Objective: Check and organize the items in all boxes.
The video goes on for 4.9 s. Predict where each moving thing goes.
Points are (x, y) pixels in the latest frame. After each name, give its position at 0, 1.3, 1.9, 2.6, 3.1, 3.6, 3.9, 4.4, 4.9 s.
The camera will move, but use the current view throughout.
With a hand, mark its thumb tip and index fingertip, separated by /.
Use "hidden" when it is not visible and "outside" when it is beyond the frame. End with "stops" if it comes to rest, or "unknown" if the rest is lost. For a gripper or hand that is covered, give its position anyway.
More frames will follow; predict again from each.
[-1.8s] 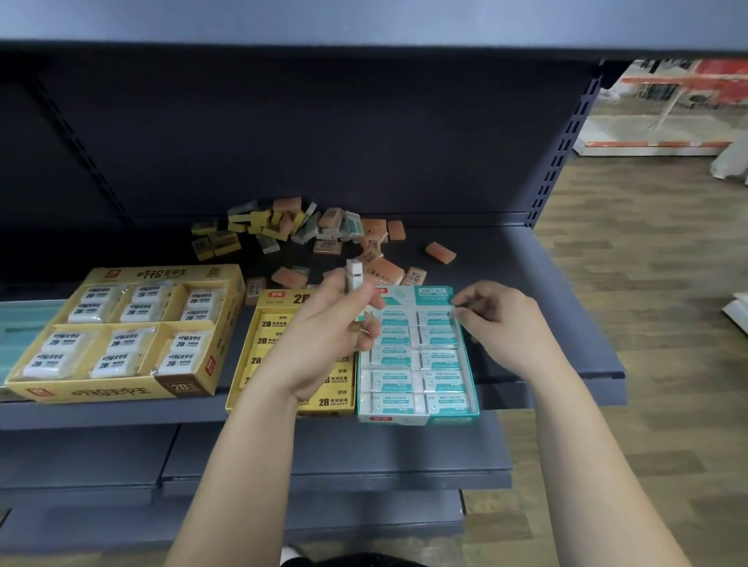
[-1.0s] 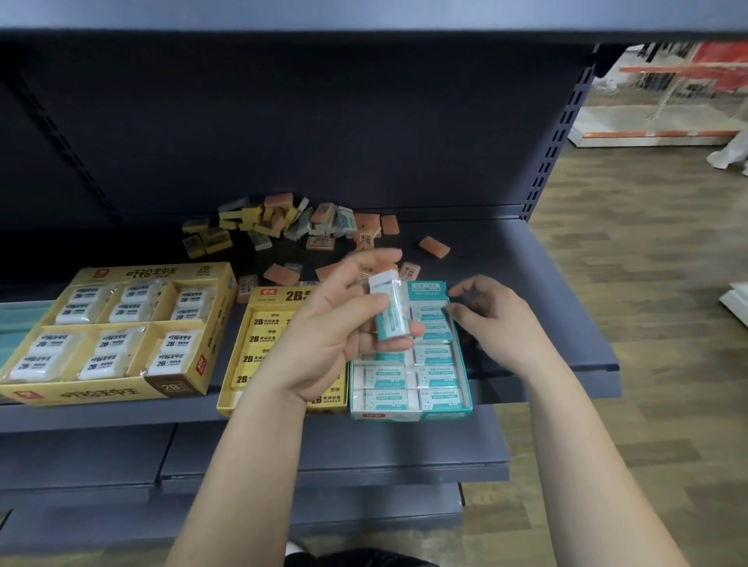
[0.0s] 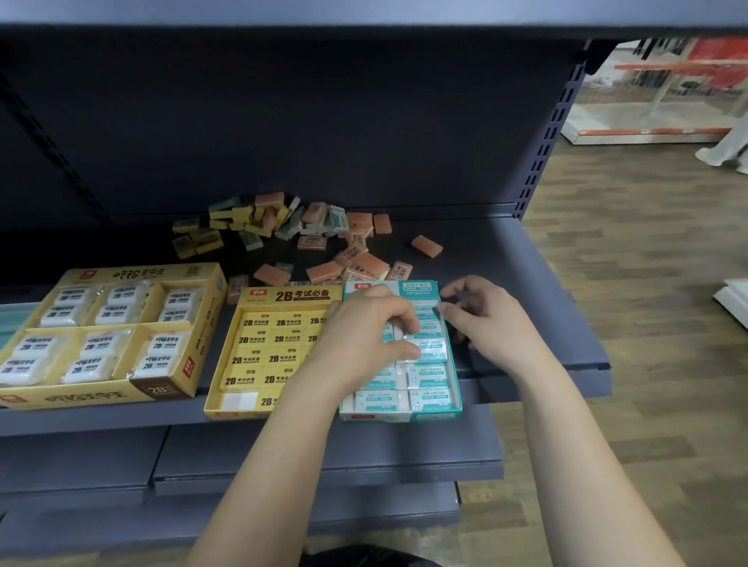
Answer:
teal and white eraser: hidden hidden hidden (354, 218) (376, 236) (381, 254) (391, 278) (374, 375) (368, 375)
teal and white eraser: hidden hidden hidden hidden (293, 217) (325, 236) (337, 252) (329, 271) (327, 277)
left hand: (422, 350)/(422, 334) (306, 247)/(309, 247) (305, 221)/(298, 212) (311, 222)/(298, 216) (282, 209)/(282, 206) (309, 235)/(308, 235) (320, 250)/(319, 251) (314, 269)/(314, 271) (312, 279)/(309, 278)
right hand: (438, 303)/(441, 298) (347, 234)/(348, 222) (335, 234)/(344, 220) (370, 214)/(372, 215) (389, 232)/(384, 236) (404, 266)/(399, 259) (411, 290)/(394, 266) (379, 366)/(379, 363) (371, 370)/(389, 363)

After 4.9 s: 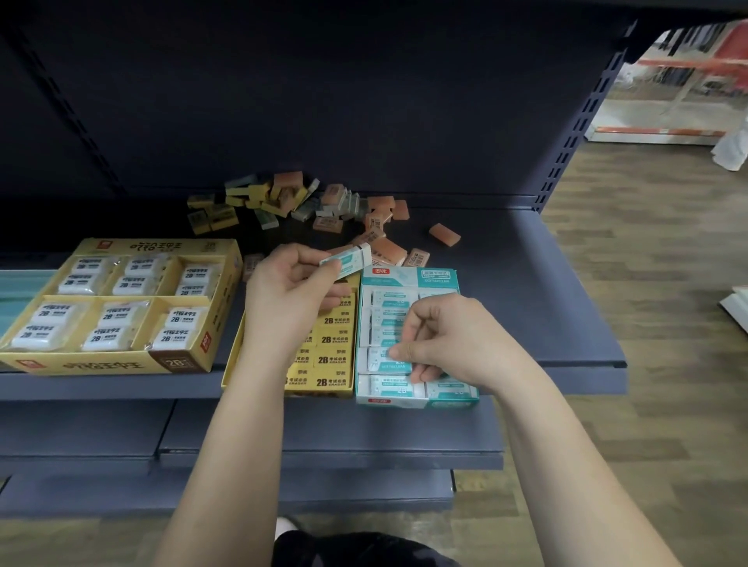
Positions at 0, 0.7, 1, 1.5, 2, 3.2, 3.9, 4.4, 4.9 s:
teal and white eraser: (347, 260) (364, 269) (393, 279) (447, 356) (449, 365) stops
left hand: (333, 261)/(330, 260) (367, 279)/(352, 249) (393, 286)/(399, 259) (447, 351)/(464, 335) (450, 360)/(463, 352) (356, 251)/(361, 248) (309, 210)/(314, 210) (313, 210)/(318, 210) (332, 209)/(330, 197)
right hand: (389, 356)/(407, 349) (450, 287)/(459, 292) (456, 295)/(462, 297) (454, 295)/(462, 300) (454, 296)/(462, 301) (415, 234)/(417, 243) (347, 201)/(351, 202) (347, 197)/(352, 201) (378, 176)/(381, 183)

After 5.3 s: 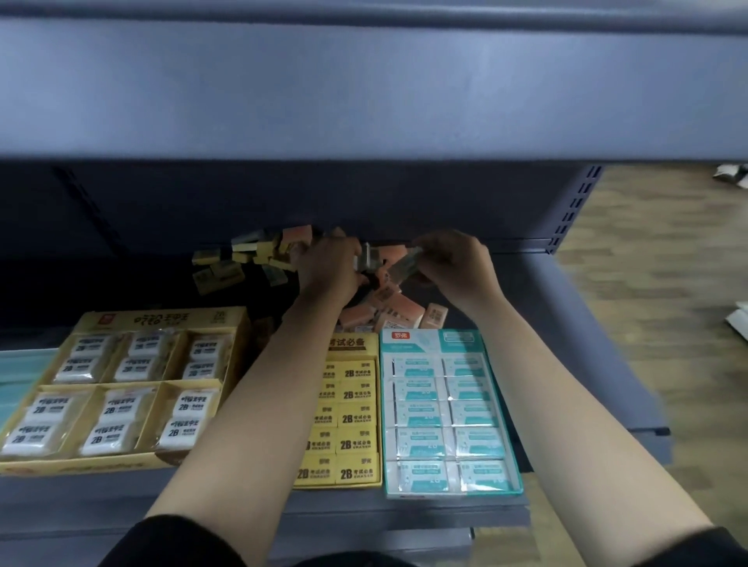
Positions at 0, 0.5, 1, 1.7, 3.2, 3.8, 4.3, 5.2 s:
teal and white eraser: (404, 265) (417, 271) (434, 314) (454, 360) (471, 343) (465, 342) (465, 345) (483, 429)
teal and white eraser: hidden (357, 253) (369, 284) (382, 337) (414, 421) (430, 475) stops
left hand: (363, 276)/(357, 250) (353, 253)/(354, 235) (355, 298)/(372, 305) (386, 356)/(384, 307) (421, 398)/(437, 382) (431, 460)/(419, 450) (411, 466)/(410, 463) (389, 366)/(385, 358)
right hand: (419, 259)/(413, 243) (419, 291)/(429, 269) (440, 326)/(461, 315) (468, 374)/(461, 353) (473, 353)/(475, 328) (467, 352)/(469, 327) (466, 352)/(470, 329) (478, 416)/(486, 411)

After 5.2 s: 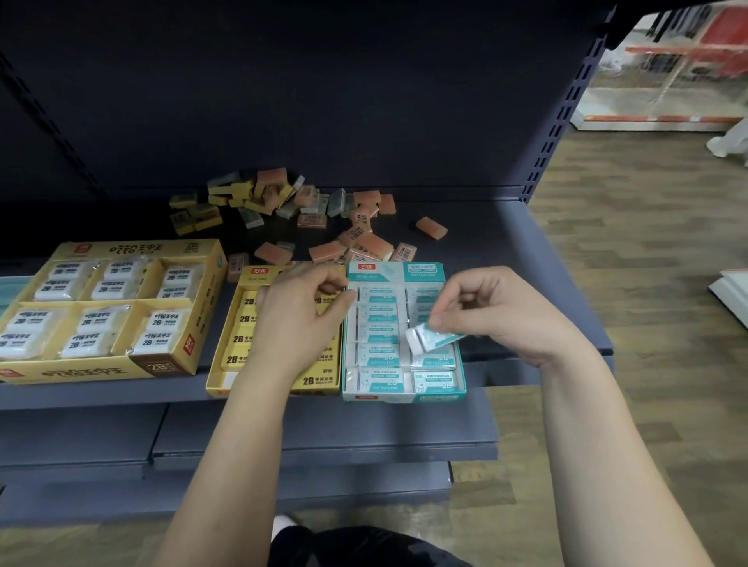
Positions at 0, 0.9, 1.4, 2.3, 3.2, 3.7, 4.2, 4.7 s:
teal and white eraser: (432, 338) (438, 380) (436, 383) (427, 376) (435, 385) (438, 378) stops
left hand: (352, 291)/(349, 284) (353, 292)/(349, 283) (357, 294)/(352, 284) (354, 294)/(351, 285) (354, 294)/(351, 286) (350, 290)/(345, 285) (320, 251)/(320, 248) (304, 222)/(302, 218)
right hand: (429, 328)/(435, 322) (434, 371)/(431, 369) (433, 380)/(428, 373) (435, 387)/(438, 380) (440, 381)/(430, 365) (437, 369)/(427, 354) (375, 221)/(364, 219) (347, 194)/(346, 203)

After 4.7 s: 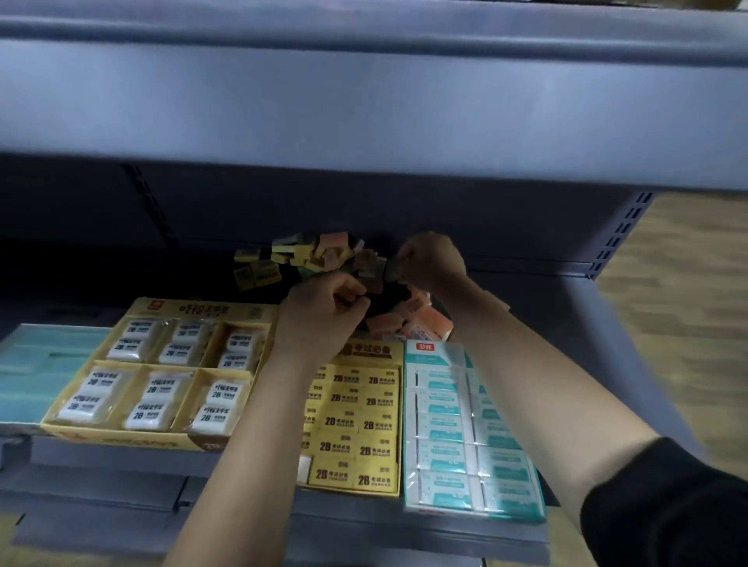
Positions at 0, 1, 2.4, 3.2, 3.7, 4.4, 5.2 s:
teal and white eraser: hidden hidden (464, 276) (483, 295) (503, 321) (495, 349) (454, 369)
teal and white eraser: hidden hidden hidden hidden (395, 277) (377, 327) (357, 362)
left hand: (367, 297)/(365, 291) (358, 284)/(357, 276) (399, 270)/(414, 259) (412, 288)/(406, 263) (409, 282)/(399, 250) (395, 324)/(379, 291) (371, 348)/(365, 327)
right hand: (405, 261)/(402, 269) (374, 279)/(382, 272) (472, 270)/(473, 262) (498, 300)/(507, 294) (510, 311)/(507, 304) (476, 377)/(523, 363) (468, 371)/(461, 365)

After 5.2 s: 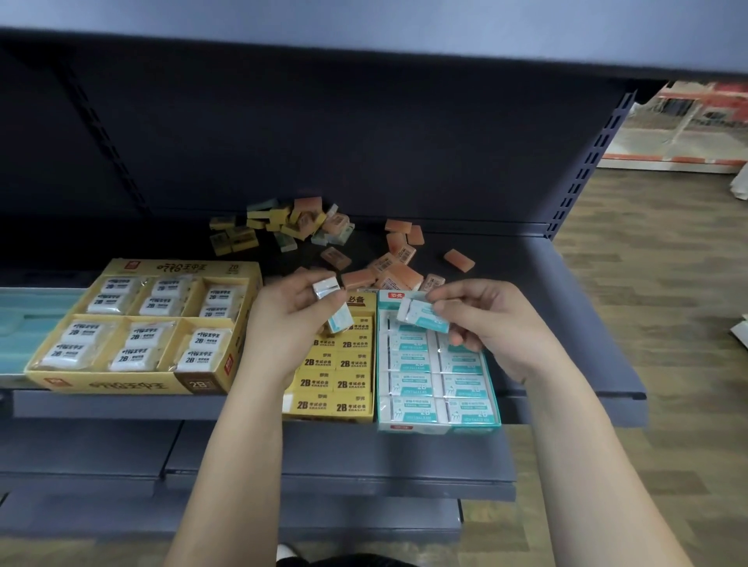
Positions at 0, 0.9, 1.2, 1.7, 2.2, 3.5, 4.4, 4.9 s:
teal and white eraser: (423, 314) (404, 317) (403, 319) (406, 321) (406, 321) (406, 321) hidden hidden
teal and white eraser: (333, 304) (346, 300) (342, 293) (349, 290) (357, 279) (459, 304) (455, 319) (456, 321)
left hand: (346, 292)/(339, 272) (332, 287)/(339, 274) (344, 297)/(332, 279) (352, 298)/(343, 280) (366, 292)/(362, 290) (463, 311)/(479, 284) (455, 316)/(455, 309) (444, 333)/(439, 291)
right hand: (434, 310)/(427, 304) (416, 308)/(416, 310) (413, 309)/(410, 311) (422, 303)/(424, 304) (465, 296)/(456, 294) (499, 303)/(498, 304) (500, 324)/(496, 322) (500, 324)/(495, 324)

